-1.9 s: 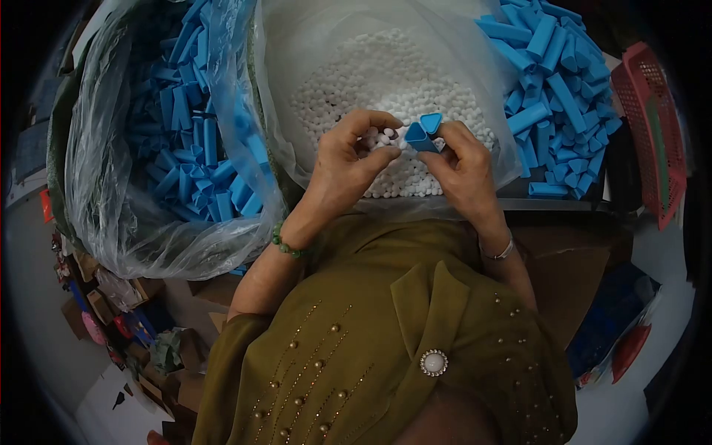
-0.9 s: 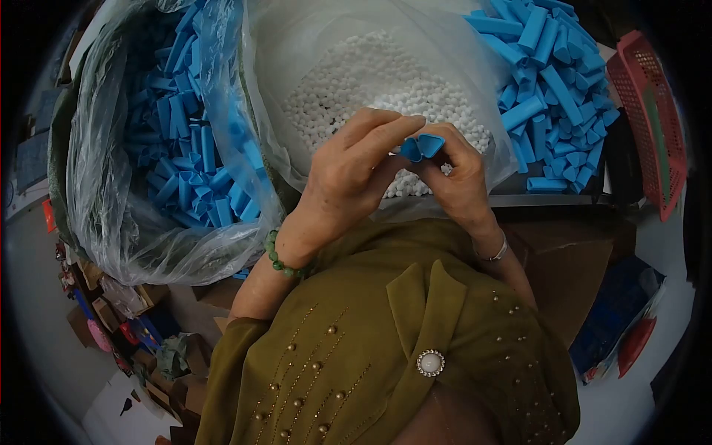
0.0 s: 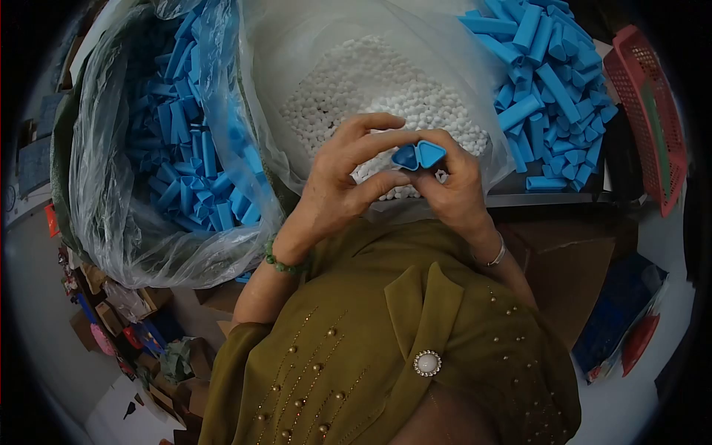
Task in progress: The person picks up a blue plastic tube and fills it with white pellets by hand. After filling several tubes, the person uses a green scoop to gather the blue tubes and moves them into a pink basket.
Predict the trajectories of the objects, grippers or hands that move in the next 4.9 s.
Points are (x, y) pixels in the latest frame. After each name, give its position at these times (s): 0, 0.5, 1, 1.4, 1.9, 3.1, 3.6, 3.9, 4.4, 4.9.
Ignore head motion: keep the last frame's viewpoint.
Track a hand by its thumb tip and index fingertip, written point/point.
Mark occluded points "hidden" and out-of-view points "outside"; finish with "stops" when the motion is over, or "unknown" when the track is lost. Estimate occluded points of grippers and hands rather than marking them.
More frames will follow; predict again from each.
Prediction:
blue triangular plastic tube: (415, 157) (406, 150) (413, 143) (636, 78) hidden hidden hidden hidden hidden hidden
blue triangular plastic tube: hidden hidden hidden hidden hidden (408, 165) (408, 152) (413, 142) (418, 140) (403, 144)
left hand: (400, 175)/(414, 135) (396, 165)/(406, 133) (417, 161)/(423, 125) (380, 156)/(375, 102) (186, 130)/(180, 117) (385, 177)/(407, 137) (380, 168)/(377, 133) (383, 154)/(389, 127) (386, 147)/(393, 125) (394, 159)/(404, 125)
right hand: (408, 168)/(408, 144) (439, 152)/(401, 130) (424, 139)/(409, 125) (645, 99)/(646, 81) (583, 99)/(585, 82) (423, 178)/(419, 155) (415, 163)/(418, 155) (409, 161)/(411, 139) (409, 159)/(412, 133) (416, 157)/(400, 135)

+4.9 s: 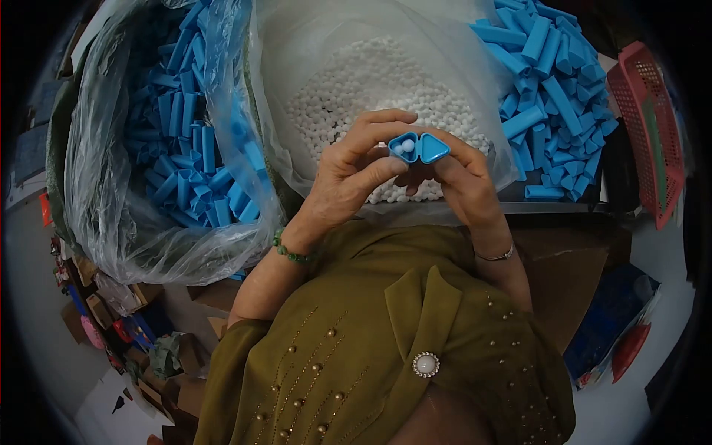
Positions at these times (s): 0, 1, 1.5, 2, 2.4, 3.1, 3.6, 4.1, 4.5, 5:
blue triangular plastic tube: (413, 149) (571, 131) hidden hidden hidden hidden hidden hidden hidden hidden
blue triangular plastic tube: hidden hidden hidden (186, 108) (212, 152) (422, 170) (413, 150) (429, 156) (417, 156) (415, 159)
left hand: (404, 164)/(416, 130) (413, 168)/(422, 115) (291, 159)/(291, 129) (188, 130)/(193, 119) (168, 146)/(163, 140) (378, 182)/(384, 138) (389, 161)/(396, 134) (383, 153)/(391, 128) (403, 169)/(410, 134) (409, 171)/(423, 141)
right hand: (425, 163)/(408, 139) (606, 161)/(589, 119) (609, 84)/(615, 72) (448, 155)/(442, 134) (425, 163)/(402, 137) (440, 175)/(443, 172) (413, 165)/(413, 142) (414, 168)/(414, 144) (408, 166)/(408, 140) (444, 153)/(406, 136)

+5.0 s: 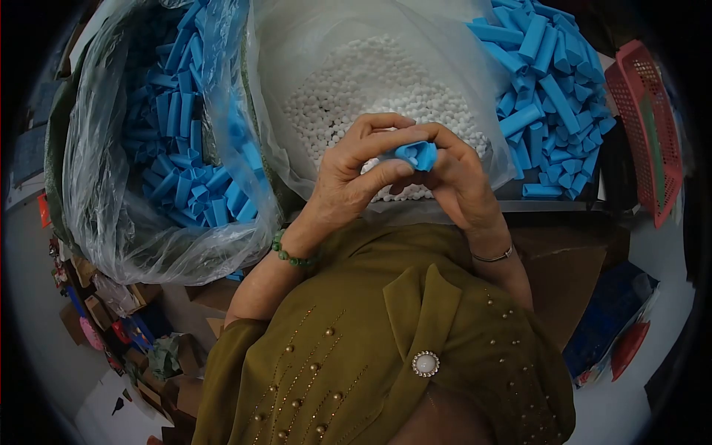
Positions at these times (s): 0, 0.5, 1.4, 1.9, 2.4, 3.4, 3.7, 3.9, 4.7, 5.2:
blue triangular plastic tube: (413, 157) (461, 151) hidden hidden hidden hidden hidden hidden hidden hidden
blue triangular plastic tube: hidden hidden (186, 105) (220, 120) (404, 165) (417, 147) (417, 148) (413, 147) (406, 168) (422, 154)
left hand: (407, 169)/(421, 139) (442, 173)/(451, 117) (189, 115)/(179, 109) (238, 135)/(215, 118) (411, 179)/(402, 160) (387, 156)/(393, 139) (391, 155)/(401, 137) (393, 159)/(401, 135) (408, 184)/(421, 147) (428, 177)/(436, 127)
right hand: (442, 151)/(404, 134) (481, 165)/(455, 146) (533, 126)/(530, 111) (401, 178)/(400, 142) (413, 183)/(410, 157) (412, 160)/(407, 135) (415, 160)/(409, 138) (415, 161)/(409, 138) (425, 163)/(404, 149) (438, 156)/(423, 140)

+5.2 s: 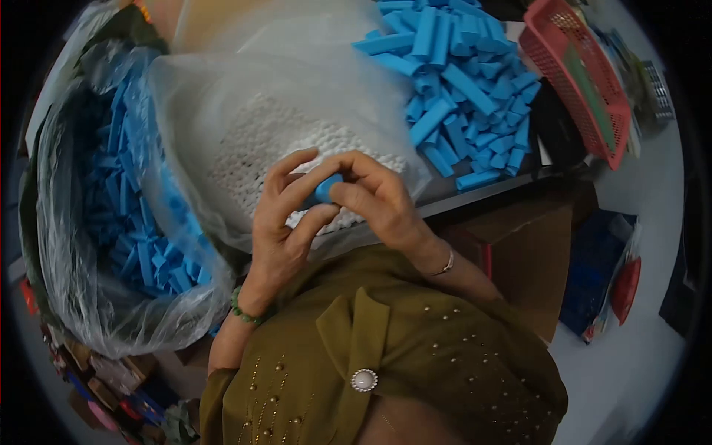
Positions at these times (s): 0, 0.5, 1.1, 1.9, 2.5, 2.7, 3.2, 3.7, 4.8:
blue triangular plastic tube: (324, 190) (519, 81) hidden hidden hidden hidden hidden hidden hidden
blue triangular plastic tube: hidden hidden hidden (346, 186) (327, 186) (330, 185) (329, 186) (318, 192) (547, 85)
left hand: (336, 209)/(330, 161) (309, 224)/(305, 181) (139, 175)/(123, 173) (307, 218)/(300, 181) (306, 206)/(303, 186) (306, 205)/(308, 178) (306, 201)/(309, 174) (318, 213)/(316, 178) (307, 213)/(300, 168)
right hand: (337, 189)/(322, 177) (516, 82)/(521, 72) (422, 145)/(413, 124) (347, 207)/(335, 187) (332, 203)/(328, 185) (329, 199)/(323, 181) (331, 198)/(321, 178) (328, 204)/(316, 187) (554, 95)/(557, 79)

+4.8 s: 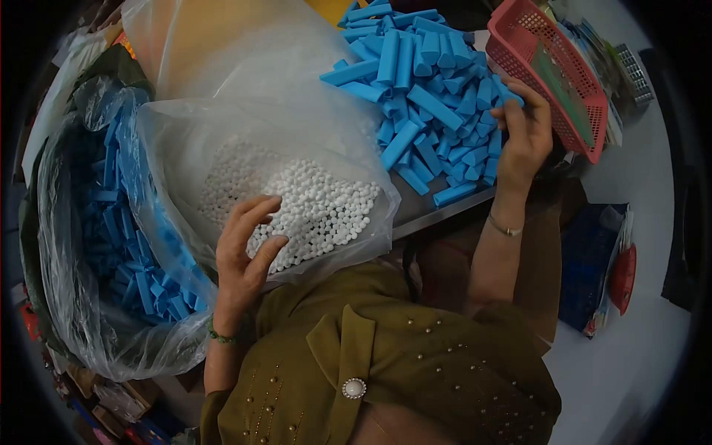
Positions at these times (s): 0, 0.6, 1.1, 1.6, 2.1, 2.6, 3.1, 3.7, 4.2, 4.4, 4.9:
blue triangular plastic tube: hidden hidden (122, 238) (283, 216) (333, 227) (306, 215) (303, 216) (303, 220) (304, 219) (304, 218) (295, 233)
left hand: (287, 241)/(277, 201) (117, 229)/(114, 220) (125, 241)/(120, 236) (284, 236)/(262, 221) (293, 257)/(279, 220) (282, 235)/(278, 212) (283, 235)/(283, 199) (284, 235)/(275, 210) (286, 231)/(278, 203) (286, 228)/(280, 200) (301, 247)/(305, 214)
right hand: (514, 101)/(516, 84) (435, 139)/(428, 127) (351, 204)/(338, 199) (289, 234)/(279, 211) (352, 227)/(352, 227) (312, 228)/(299, 208) (306, 226)/(294, 209) (306, 226)/(290, 210) (305, 230)/(289, 212) (306, 228)/(292, 209) (308, 216)/(287, 217)

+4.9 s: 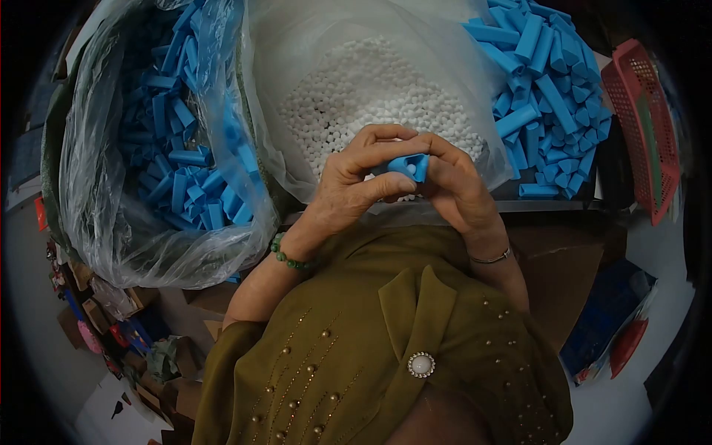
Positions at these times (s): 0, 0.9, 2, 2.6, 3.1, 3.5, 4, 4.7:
blue triangular plastic tube: (407, 168) (623, 123) hidden hidden hidden hidden hidden hidden
blue triangular plastic tube: hidden hidden hidden (407, 142) (419, 166) (408, 153) (407, 153) (409, 158)
left hand: (409, 186)/(423, 151) (376, 159)/(383, 119) (199, 80)/(193, 87) (388, 173)/(373, 139) (377, 187)/(382, 142) (383, 166)/(390, 137) (388, 162)/(403, 127) (393, 164)/(415, 129)
right hand: (431, 155)/(401, 148) (635, 144)/(634, 127) (503, 135)/(503, 115) (393, 168)/(392, 141) (438, 172)/(439, 175) (408, 170)/(406, 146) stops

